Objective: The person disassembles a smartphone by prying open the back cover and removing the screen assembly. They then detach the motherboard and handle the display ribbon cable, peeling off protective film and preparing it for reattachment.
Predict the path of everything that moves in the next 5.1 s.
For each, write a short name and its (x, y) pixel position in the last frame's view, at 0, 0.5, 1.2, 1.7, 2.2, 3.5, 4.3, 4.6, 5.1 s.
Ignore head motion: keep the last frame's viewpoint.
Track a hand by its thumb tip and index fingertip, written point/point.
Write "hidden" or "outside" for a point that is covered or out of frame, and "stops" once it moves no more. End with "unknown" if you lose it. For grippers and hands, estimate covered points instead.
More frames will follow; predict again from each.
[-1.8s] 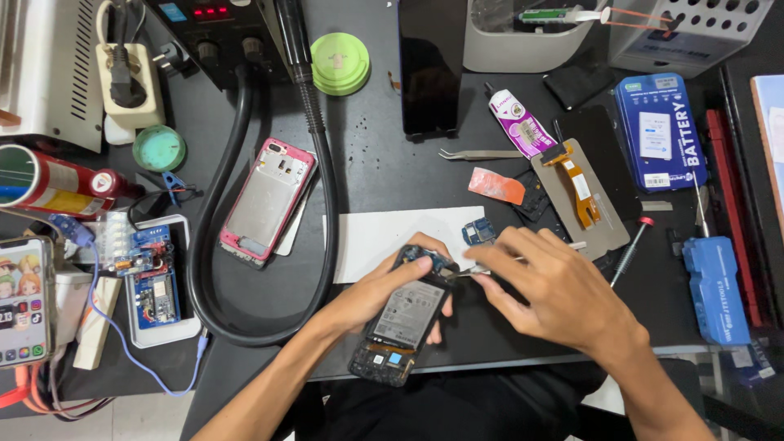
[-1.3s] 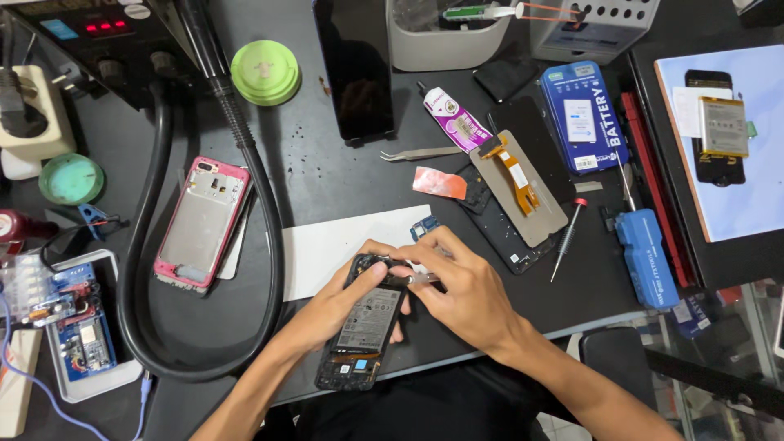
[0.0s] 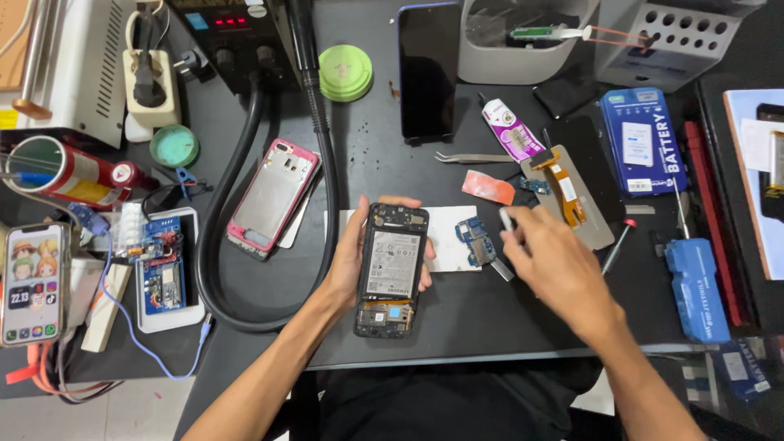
black phone chassis with battery: (392, 269) (397, 273) (637, 158) (742, 154) outside outside (551, 184) (510, 157) (510, 157)
display panel with orange ribbon cable: (573, 197) (573, 197) (573, 197) (573, 197) (573, 197) (635, 148) (450, 248) (381, 243) (419, 227)
blue phone motherboard: (475, 240) (475, 240) (475, 240) (488, 230) (520, 203) (499, 204) stops
thin silver pry tool: (507, 222) (498, 231) (522, 263) stops
left hand: (363, 196)/(420, 207) (361, 201)/(426, 208) (484, 193)/(471, 136) (507, 253)/(520, 185) (545, 218)/(554, 159) (561, 107)/(555, 118) (449, 214)/(452, 207) (435, 208)/(448, 212) (454, 249)/(445, 246)
right hand: (506, 235)/(509, 214) (486, 239)/(501, 203) (533, 228)/(573, 145) (596, 191)/(665, 122) (659, 176)/(732, 114) (675, 163)/(744, 103) (535, 227)/(572, 155) (526, 211)/(546, 156) (477, 255)/(466, 235)

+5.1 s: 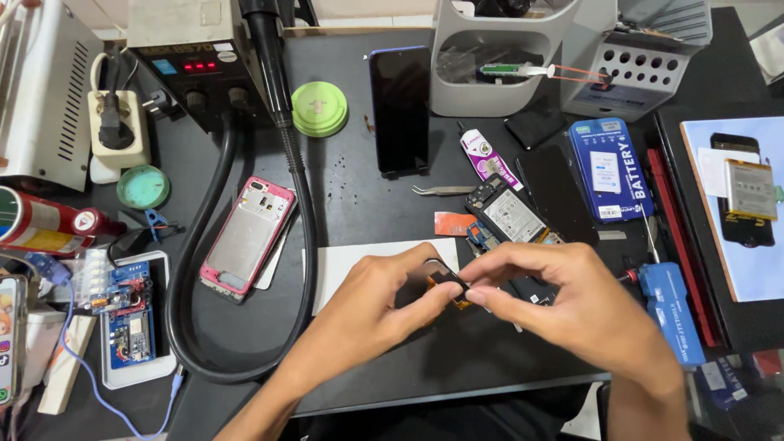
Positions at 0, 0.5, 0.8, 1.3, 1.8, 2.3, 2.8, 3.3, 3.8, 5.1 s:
display panel with orange ribbon cable: (431, 289) (436, 285) (436, 284) (414, 305) (430, 294) (441, 288) (437, 288) (406, 326) (430, 249) (403, 215)
left hand: (454, 293)/(444, 289) (451, 282)/(433, 277) (450, 287)/(432, 279) (447, 283)/(444, 278) (454, 295)/(442, 287) (434, 295)/(428, 286) (452, 289)/(439, 277) (460, 296)/(438, 278) (360, 188)/(377, 185) (405, 224)/(409, 202)
right hand: (477, 298)/(464, 277) (463, 291)/(472, 276) (455, 290)/(475, 281) (486, 277)/(501, 265) (457, 280)/(456, 271) (449, 289)/(465, 278) (466, 295)/(484, 281) (446, 278)/(440, 252) (506, 213)/(501, 181) (491, 215)/(485, 213)

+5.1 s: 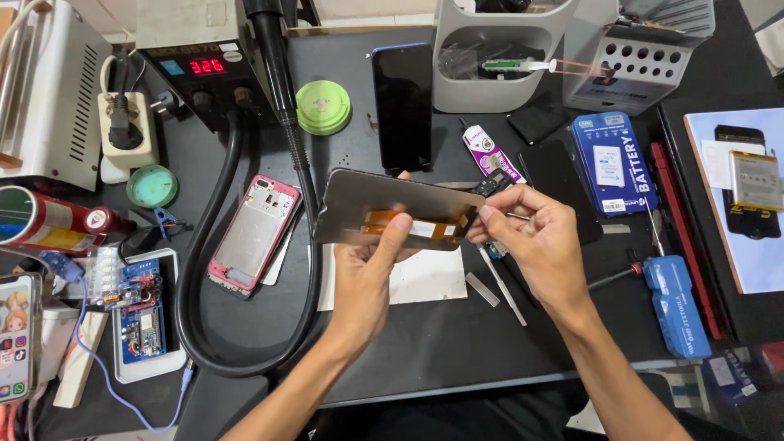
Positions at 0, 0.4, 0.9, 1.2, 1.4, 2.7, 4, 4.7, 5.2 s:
display panel with orange ribbon cable: (399, 212) (414, 233) (400, 213) (405, 234) (417, 256) (440, 268) (433, 276) (450, 269) (442, 274)
left hand: (401, 221)/(405, 199) (426, 239)/(427, 219) (389, 220)/(400, 207) (405, 226)/(417, 213) (425, 241)/(439, 224) (456, 268)/(453, 252) (446, 266)/(453, 245) (466, 277)/(465, 251) (458, 273)/(454, 257)
right hand: (488, 211)/(482, 209) (488, 224)/(499, 222) (492, 242)/(505, 238) (489, 254)/(496, 254) (483, 252)/(479, 251) (490, 248)/(488, 249) (488, 245)/(478, 233) (494, 251)/(505, 250) (501, 255)/(514, 253)

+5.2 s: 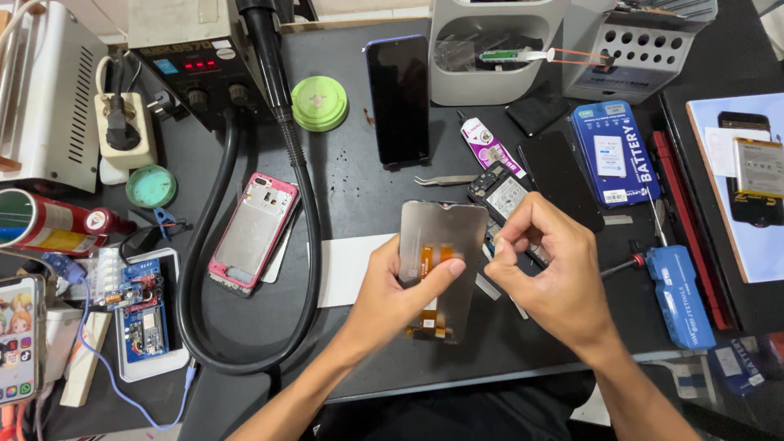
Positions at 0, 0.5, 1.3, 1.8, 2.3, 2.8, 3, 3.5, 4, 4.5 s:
display panel with orange ribbon cable: (440, 271) (426, 272) (438, 262) (441, 266) (443, 281) (437, 280) (430, 276) (421, 263) (424, 255) (435, 255)
left hand: (456, 269)/(452, 253) (437, 256)/(447, 235) (457, 264)/(454, 243) (457, 268)/(457, 242) (457, 274)/(464, 253) (450, 270)/(459, 249) (441, 260)/(451, 242) (431, 243)/(442, 232) (439, 248)/(440, 228) (451, 259)/(446, 249)
right hand: (499, 250)/(511, 248) (481, 252)/(476, 238) (468, 265)/(487, 257) (475, 267)/(497, 258) (498, 265)/(502, 266) (516, 260)/(517, 266) (527, 256)/(530, 264) (470, 273)/(459, 251) (468, 267)/(467, 265) (467, 276)/(486, 268)

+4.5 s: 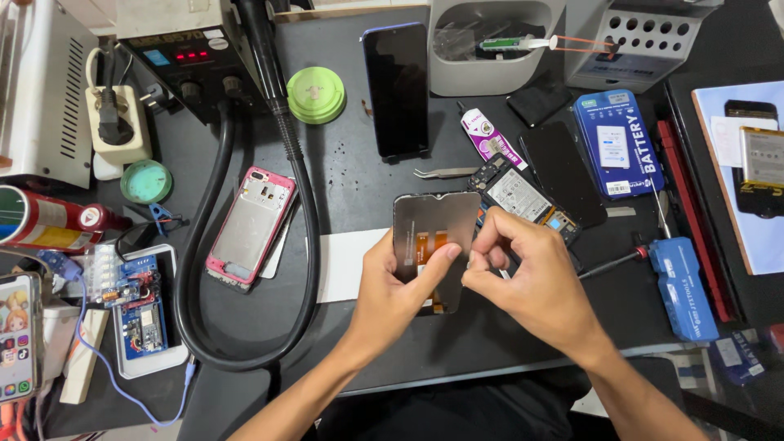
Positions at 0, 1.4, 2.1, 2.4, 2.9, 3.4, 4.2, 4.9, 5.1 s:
display panel with orange ribbon cable: (435, 249) (416, 248) (428, 241) (432, 236) (424, 251) (430, 260) (414, 255) (408, 249) (410, 247)
left hand: (451, 253)/(445, 243) (431, 238)/(430, 215) (444, 242)/(441, 228) (444, 237)/(443, 217) (436, 238)/(442, 219) (440, 246)/(455, 229) (421, 233)/(434, 216) (419, 229)/(427, 214) (424, 234)/(427, 213)
right hand: (468, 270)/(487, 262) (468, 257)/(465, 254) (458, 261)/(478, 254) (449, 247)/(473, 244) (458, 269)/(473, 260) (468, 262)/(447, 253) (484, 258)/(499, 274) (456, 270)/(448, 256) (457, 265)/(452, 260)

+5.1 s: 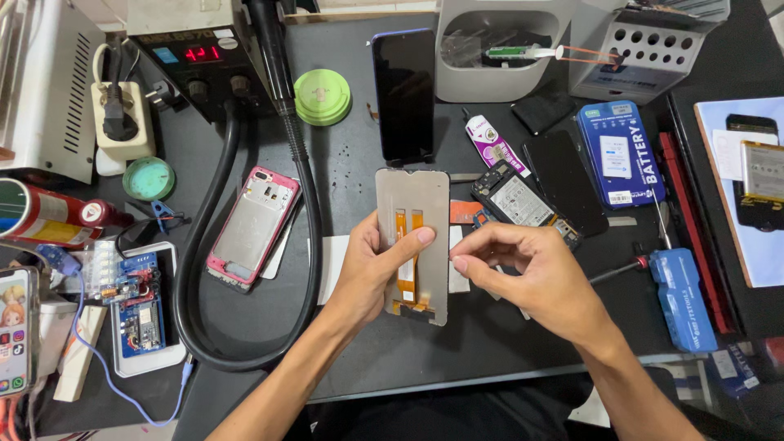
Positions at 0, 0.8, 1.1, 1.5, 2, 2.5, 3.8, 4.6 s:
display panel with orange ribbon cable: (413, 246) (419, 243) (428, 241) (429, 243) (423, 249) (422, 251) (430, 254) (439, 250)
left hand: (428, 234)/(431, 213) (436, 237)/(432, 223) (444, 241)/(440, 228) (444, 240)/(440, 225) (438, 239)/(440, 222) (437, 238)/(441, 218) (445, 251)/(444, 234) (456, 253)/(452, 232)
right hand: (460, 265)/(454, 260) (457, 269)/(462, 267) (454, 268)/(472, 259) (455, 265)/(476, 255) (469, 271)/(478, 267) (490, 258)/(495, 262) (470, 259)/(471, 260) (477, 263)/(497, 253)

